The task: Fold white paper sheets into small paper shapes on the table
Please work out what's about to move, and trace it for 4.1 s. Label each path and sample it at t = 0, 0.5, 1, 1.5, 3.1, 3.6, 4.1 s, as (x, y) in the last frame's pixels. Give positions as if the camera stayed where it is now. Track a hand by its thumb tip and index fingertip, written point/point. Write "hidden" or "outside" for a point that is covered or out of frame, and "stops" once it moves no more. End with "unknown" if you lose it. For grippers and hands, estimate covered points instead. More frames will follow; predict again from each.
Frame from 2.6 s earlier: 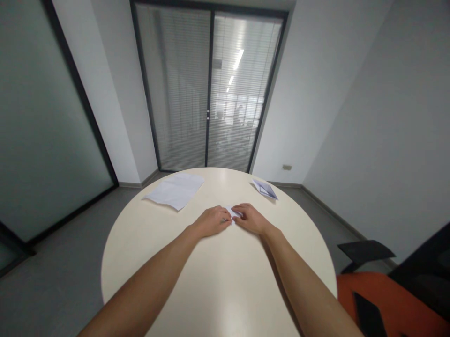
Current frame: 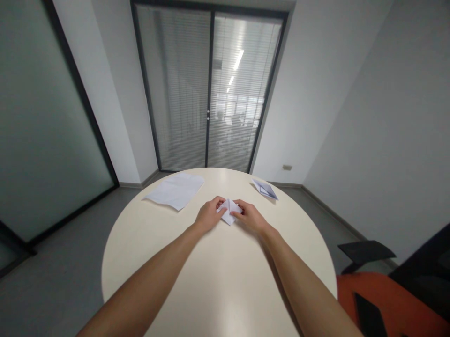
left hand: (225, 209)/(226, 203) (224, 216)/(227, 204) (231, 223)/(230, 211) (225, 219)/(228, 218) (229, 222)/(230, 214) (229, 223)/(228, 207) (226, 205)/(228, 201)
right hand: (232, 213)/(229, 206) (234, 217)/(230, 203) (232, 222)/(225, 214) (234, 220)/(230, 219) (232, 221)/(229, 212) (233, 217)/(229, 209) (233, 205)/(230, 199)

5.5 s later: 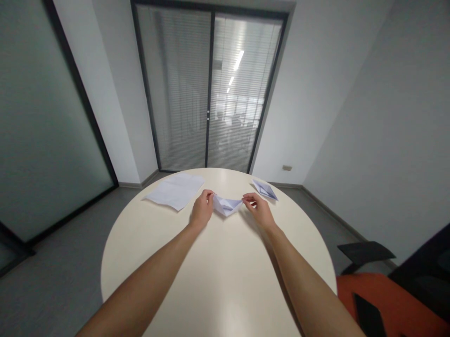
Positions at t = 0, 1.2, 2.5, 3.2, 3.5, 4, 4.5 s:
folded white paper boat: (227, 206) (231, 205) (231, 211) (230, 215) (232, 216) (229, 214) (229, 214)
left hand: (212, 195)/(214, 195) (216, 196)/(219, 196) (227, 210)/(231, 209) (226, 216)/(230, 208) (228, 219)/(234, 214) (226, 216)/(228, 212) (227, 216)/(228, 214)
right hand: (245, 201)/(243, 198) (233, 215)/(233, 195) (234, 211)/(232, 210) (235, 214)/(235, 212) (236, 212)/(234, 209) (231, 217)/(224, 211) (234, 217)/(230, 217)

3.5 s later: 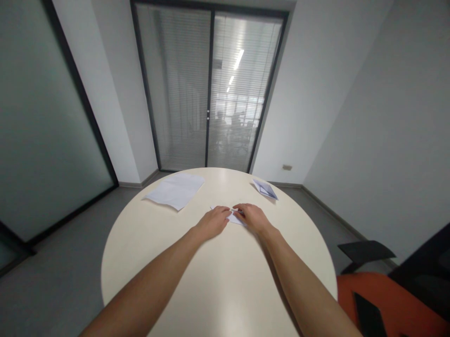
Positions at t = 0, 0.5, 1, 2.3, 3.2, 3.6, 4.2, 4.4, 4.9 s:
folded white paper boat: (231, 216) (228, 214) (228, 214) (230, 212) (231, 211) (231, 210) (231, 207) (239, 201) (259, 187)
left hand: (227, 219)/(233, 214) (226, 217)/(228, 212) (226, 216)/(227, 215) (224, 216)/(224, 205) (222, 210)/(223, 212) (222, 209)/(222, 210) (215, 207)/(214, 199) (215, 211)/(211, 199) (222, 217)/(218, 207)
right hand: (236, 212)/(234, 209) (230, 218)/(223, 212) (234, 217)/(229, 217) (241, 216)/(236, 206) (242, 210)/(236, 209) (244, 209)/(239, 208) (247, 207)/(245, 206) (253, 202)/(252, 202) (269, 194)/(267, 188)

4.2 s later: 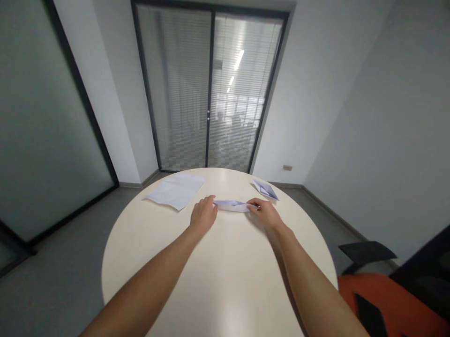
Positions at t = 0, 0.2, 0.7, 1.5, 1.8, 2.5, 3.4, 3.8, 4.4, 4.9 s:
folded white paper boat: (232, 206) (240, 200) (261, 186) (259, 183) (260, 184) (260, 184) (265, 189) stops
white paper sheet: (176, 190) (176, 190) (176, 190) (176, 190) (176, 190) (176, 190) (179, 190) (219, 209) (228, 214) (237, 223)
left hand: (215, 206)/(215, 198) (216, 211)/(212, 198) (223, 217)/(219, 207) (222, 215)/(218, 206) (222, 215)/(218, 206) (222, 215)/(218, 205) (194, 203)/(192, 202) (240, 227)/(237, 227) (225, 217)/(220, 207) (226, 219)/(227, 207)
right hand: (249, 206)/(246, 206) (255, 201)/(253, 202) (271, 193)/(268, 187) (267, 188)/(265, 182) unknown

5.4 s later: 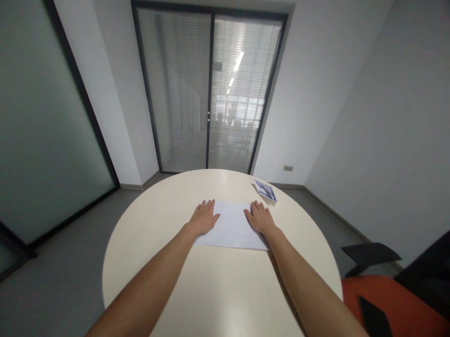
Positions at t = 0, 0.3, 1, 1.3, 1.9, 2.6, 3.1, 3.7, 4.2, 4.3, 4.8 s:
white paper sheet: (233, 224) (230, 218) (227, 216) (227, 216) (236, 224) (228, 218) (223, 215) (225, 217) stops
left hand: (218, 215)/(215, 203) (214, 211)/(216, 205) (220, 213)/(211, 203) (220, 212)/(211, 203) (228, 220)/(223, 207) (222, 216)/(218, 204) (220, 214)/(212, 207) (223, 216)/(217, 204) (222, 217)/(220, 202) (222, 217)/(220, 202) (218, 211)/(218, 202)
right hand: (245, 210)/(250, 202) (220, 214)/(222, 205) (228, 211)/(233, 201) (235, 212)/(241, 203) (230, 214)/(233, 205) (230, 214)/(236, 204) (228, 215)/(235, 204) (236, 215)/(237, 206) (235, 216)/(234, 208) (234, 216)/(234, 209) (236, 211)/(234, 216)

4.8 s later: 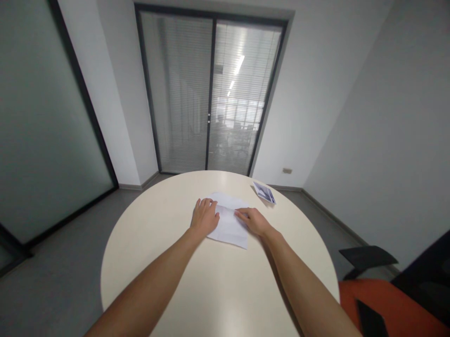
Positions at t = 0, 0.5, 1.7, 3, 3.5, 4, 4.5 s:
white paper sheet: (226, 218) (229, 218) (227, 204) (229, 228) (231, 225) (232, 226) (227, 220)
left hand: (218, 213)/(218, 203) (218, 207)/(216, 206) (202, 200)/(212, 197) (228, 224)/(229, 214) (230, 230)/(230, 215) (230, 233)/(232, 217) (221, 217)/(224, 212)
right hand: (235, 212)/(233, 218) (239, 210)/(238, 203) (245, 208)/(235, 203) (236, 217)/(234, 208) (239, 216)/(237, 208) (239, 216)/(236, 209) (236, 218)/(232, 213)

